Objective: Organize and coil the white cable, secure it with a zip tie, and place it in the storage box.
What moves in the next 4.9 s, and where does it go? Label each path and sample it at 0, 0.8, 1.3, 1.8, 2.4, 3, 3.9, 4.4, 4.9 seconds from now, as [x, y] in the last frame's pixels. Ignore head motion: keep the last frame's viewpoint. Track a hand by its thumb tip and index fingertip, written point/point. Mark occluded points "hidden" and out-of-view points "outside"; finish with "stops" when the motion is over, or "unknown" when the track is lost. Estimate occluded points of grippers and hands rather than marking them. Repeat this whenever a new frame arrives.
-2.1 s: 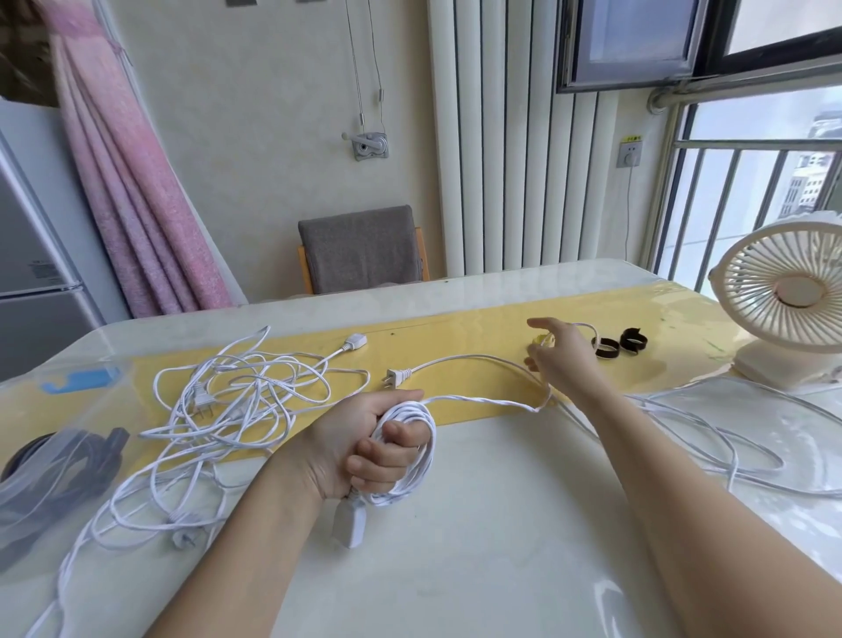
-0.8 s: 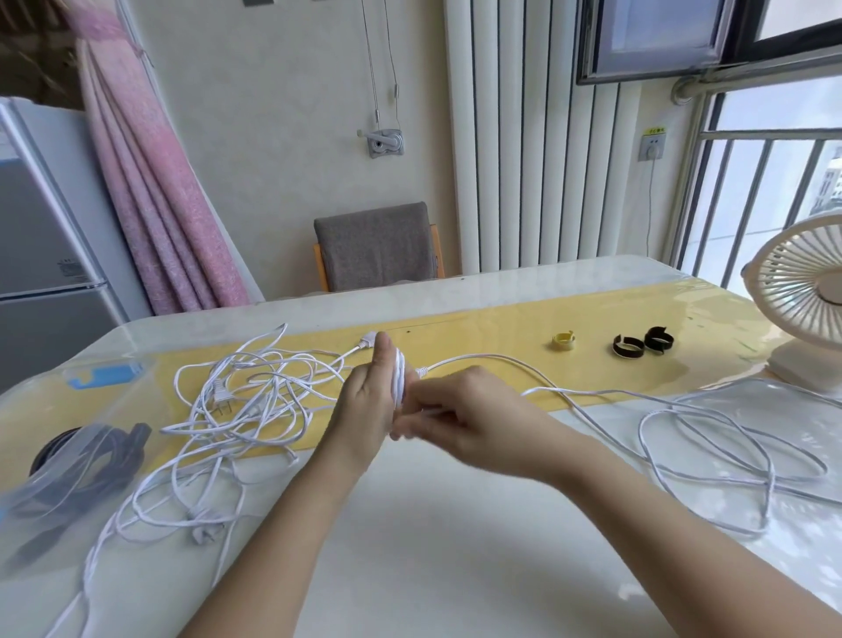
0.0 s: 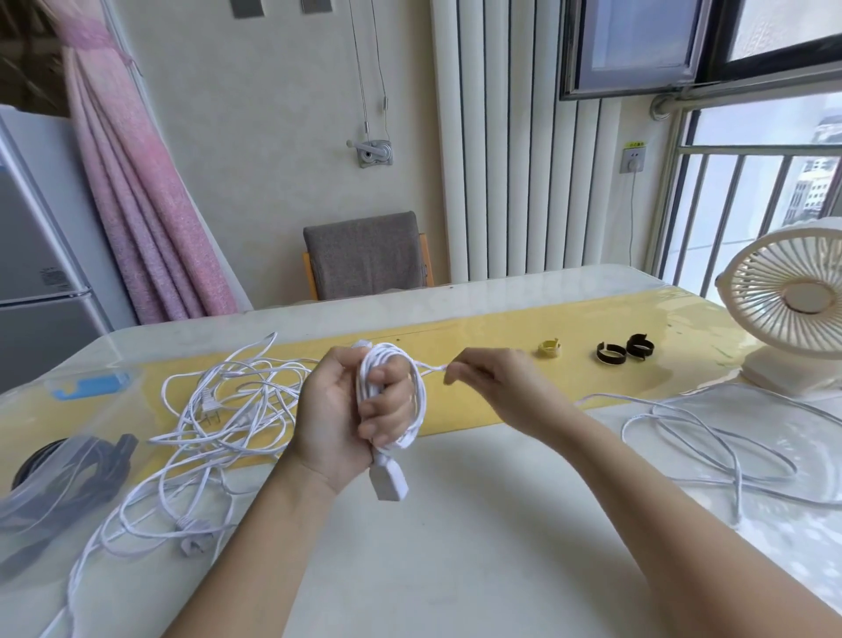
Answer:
white extension cable: [393, 397] [378, 381] [414, 425] [400, 405] [368, 390] [414, 436] [381, 396] [318, 370] [403, 396]
left hand: [383, 350]/[383, 378] [372, 335]/[390, 386] [427, 354]/[436, 431] [390, 368]/[411, 372] [362, 366]/[385, 351] [421, 361]/[464, 424] [368, 329]/[377, 369] [277, 312]/[306, 346] [401, 337]/[409, 419]
right hand: [450, 366]/[450, 388] [382, 450]/[381, 464] [441, 351]/[442, 384] [439, 373]/[440, 403] [396, 448]/[441, 459] [418, 416]/[439, 422] [415, 401]/[414, 432] [387, 471]/[379, 486] [416, 379]/[432, 410]

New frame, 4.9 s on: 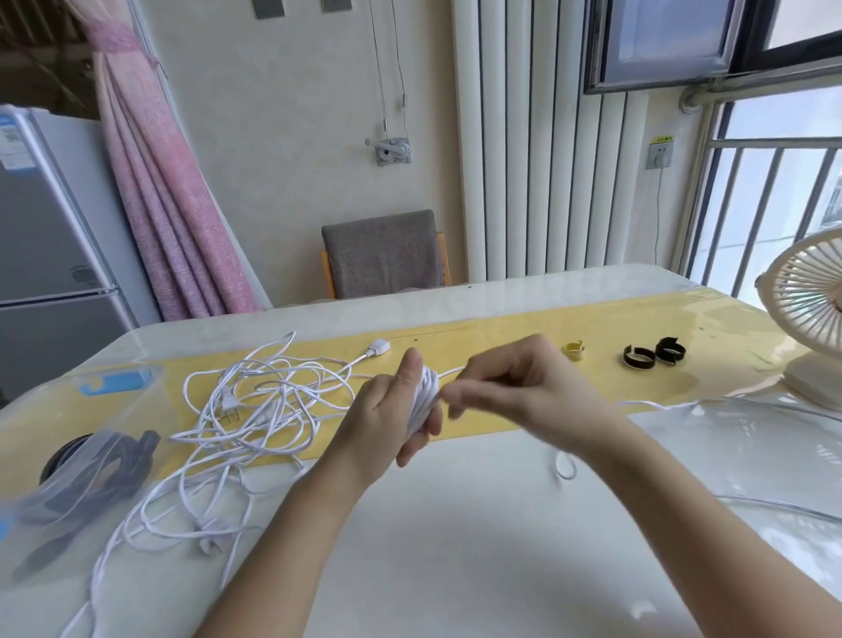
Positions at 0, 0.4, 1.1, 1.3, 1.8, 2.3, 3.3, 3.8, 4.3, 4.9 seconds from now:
white extension cable: [424, 400] [436, 447] [370, 383] [367, 389] [387, 396] [418, 446] [363, 380] [383, 394] [396, 377] [427, 428]
left hand: [422, 340]/[430, 424] [481, 433]/[454, 459] [341, 349]/[332, 359] [348, 350]/[342, 357] [377, 333]/[395, 353] [447, 391]/[453, 436] [347, 346]/[355, 344] [381, 335]/[403, 353] [423, 377]/[434, 403] [449, 401]/[430, 424]
right hand: [438, 383]/[455, 416] [493, 338]/[514, 357] [433, 401]/[442, 424] [428, 435]/[407, 435] [432, 460]/[449, 456] [465, 377]/[502, 388] [461, 381]/[480, 415] [410, 458]/[436, 483] [431, 413]/[446, 423] [503, 326]/[503, 323]

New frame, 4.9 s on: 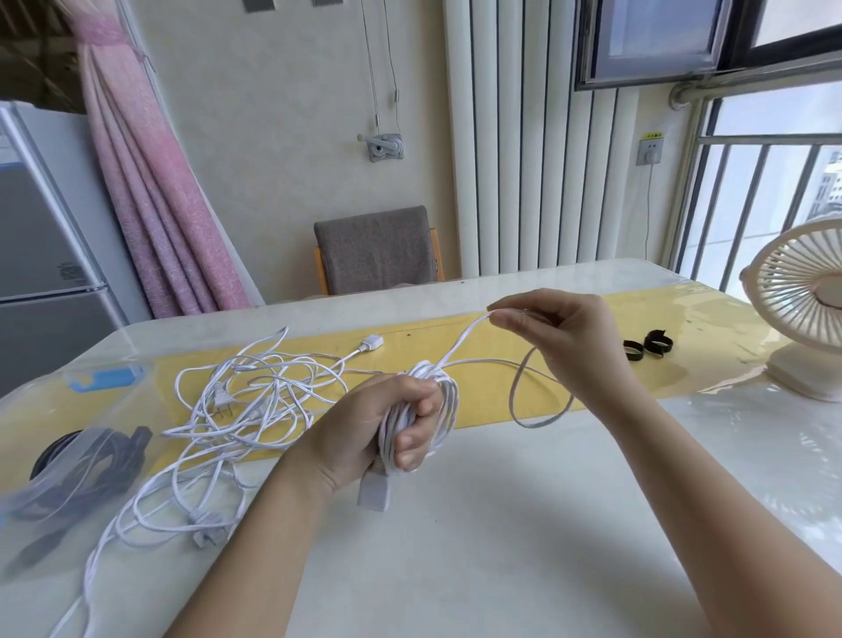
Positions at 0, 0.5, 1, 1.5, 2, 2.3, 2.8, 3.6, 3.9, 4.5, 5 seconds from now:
white extension cable: [418, 418] [371, 377] [380, 383] [366, 359] [448, 436] [429, 438] [356, 372] [387, 386] [416, 431] [443, 426] [366, 371]
left hand: [440, 392]/[421, 415] [365, 338]/[358, 353] [357, 332]/[348, 363] [405, 338]/[389, 397] [481, 423]/[439, 451] [435, 396]/[411, 421] [323, 339]/[318, 348] [399, 336]/[419, 360] [434, 363]/[451, 437] [469, 397]/[493, 409] [344, 319]/[355, 322]
right hand: [493, 318]/[493, 315] [442, 383]/[473, 401] [415, 424]/[450, 433] [411, 451]/[404, 461] [544, 311]/[528, 311] [526, 329]/[515, 326] [460, 365]/[446, 364] [414, 440]/[430, 452] [445, 404]/[453, 403] [485, 336]/[484, 340] [415, 421]/[395, 428]

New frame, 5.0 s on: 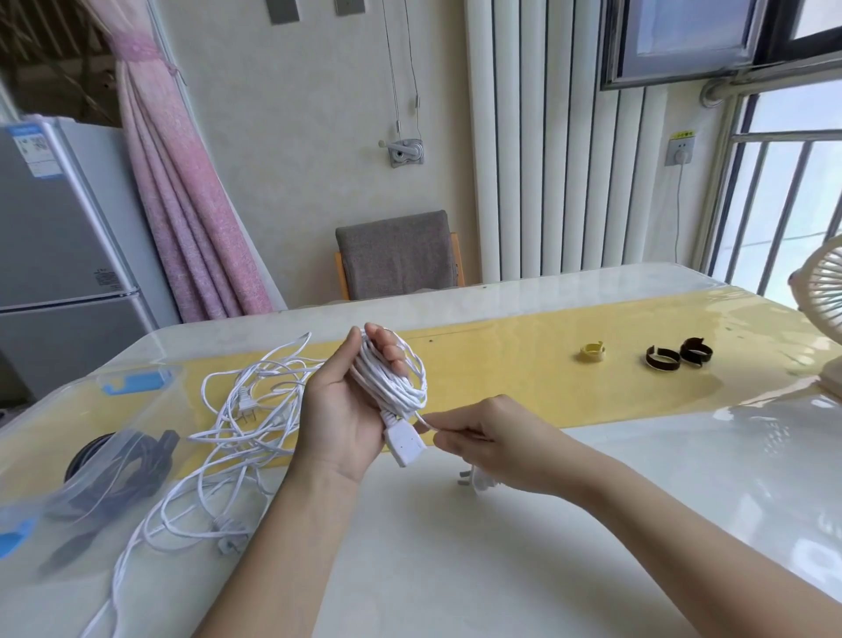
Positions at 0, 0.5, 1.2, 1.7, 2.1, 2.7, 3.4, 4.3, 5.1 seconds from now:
white extension cable: [391, 379] [412, 381] [464, 428] [491, 450] [470, 448] [496, 400] [457, 405] [432, 399] [449, 402]
yellow hook-and-loop cable tie: [592, 351] [592, 351] [592, 351] [592, 351] [592, 351] [592, 351] [588, 353] [487, 337] [448, 352]
left hand: [369, 325]/[380, 329] [435, 352]/[448, 379] [454, 352]/[487, 441] [513, 421]/[479, 442] [494, 398]/[470, 417] [492, 374]/[498, 397] [445, 373]/[447, 403] [421, 366]/[430, 391] [465, 369]/[453, 384]
right hand: [441, 431]/[420, 438] [450, 448]/[459, 469] [463, 390]/[475, 384] [472, 359]/[468, 378] [465, 353]/[462, 368] [511, 339]/[503, 351] [588, 363]/[590, 336] [486, 326]/[493, 338] [460, 358]/[454, 371]

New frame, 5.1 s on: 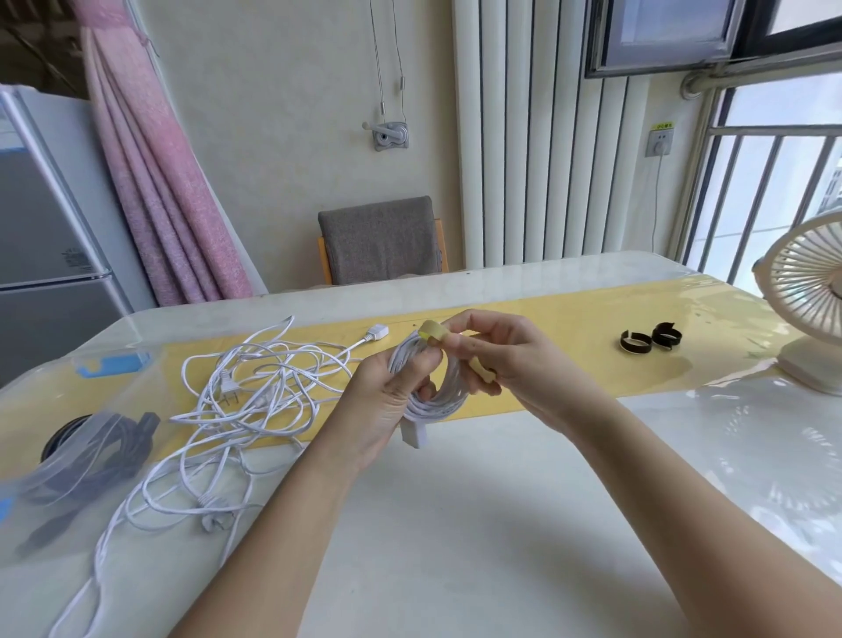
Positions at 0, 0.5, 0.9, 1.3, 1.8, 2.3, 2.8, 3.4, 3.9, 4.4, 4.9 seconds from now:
white extension cable: [432, 381] [450, 396] [440, 396] [437, 378] [420, 382] [438, 407] [442, 405] [447, 406] [459, 404] stops
yellow hook-and-loop cable tie: [432, 333] [418, 334] [421, 331] [410, 331] [410, 359] [425, 376] [433, 373] [434, 349] [442, 353] [451, 355] [449, 355]
left hand: [447, 349]/[435, 364] [449, 364]/[451, 371] [414, 327]/[466, 373] [425, 318]/[453, 361] [389, 320]/[385, 378] [429, 343]/[398, 395] [428, 344]/[415, 373] [444, 356]/[427, 372] [443, 368]/[447, 380] [447, 363]/[456, 394] [445, 364]/[460, 382]
right hand: [443, 339]/[437, 352] [433, 342]/[421, 351] [428, 339]/[410, 346] [418, 341]/[416, 337] [413, 374]/[413, 330] [416, 403]/[433, 373] [432, 390]/[424, 365] [439, 360]/[435, 349] [455, 354]/[450, 350] stops

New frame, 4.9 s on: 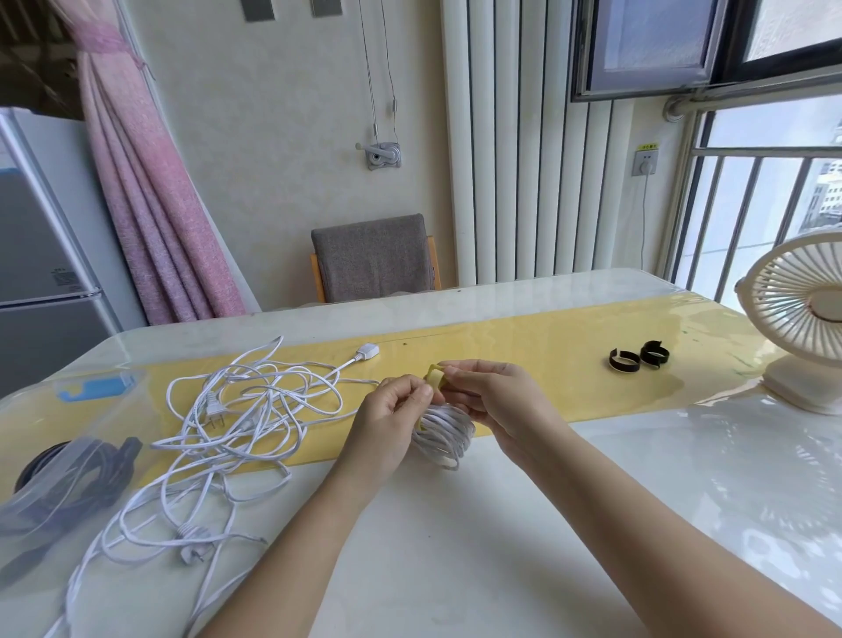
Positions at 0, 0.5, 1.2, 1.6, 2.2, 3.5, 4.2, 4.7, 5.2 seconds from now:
yellow hook-and-loop cable tie: [434, 379] [428, 380] [449, 388] [425, 374] [421, 380] [438, 367] stops
left hand: [432, 387]/[447, 405] [428, 383]/[441, 397] [462, 425]/[447, 377] [442, 394]/[452, 393] [457, 407]/[460, 417] [439, 389]/[446, 401] [422, 364]/[442, 397] [452, 390]/[449, 413] [444, 398]/[447, 398]
right hand: [442, 375]/[434, 375] [436, 361]/[425, 371] [455, 362]/[477, 345] [437, 359]/[444, 341] [427, 384]/[423, 386] [435, 371]/[446, 379] [430, 362]/[451, 375] [428, 367]/[445, 378] [431, 365]/[436, 368]

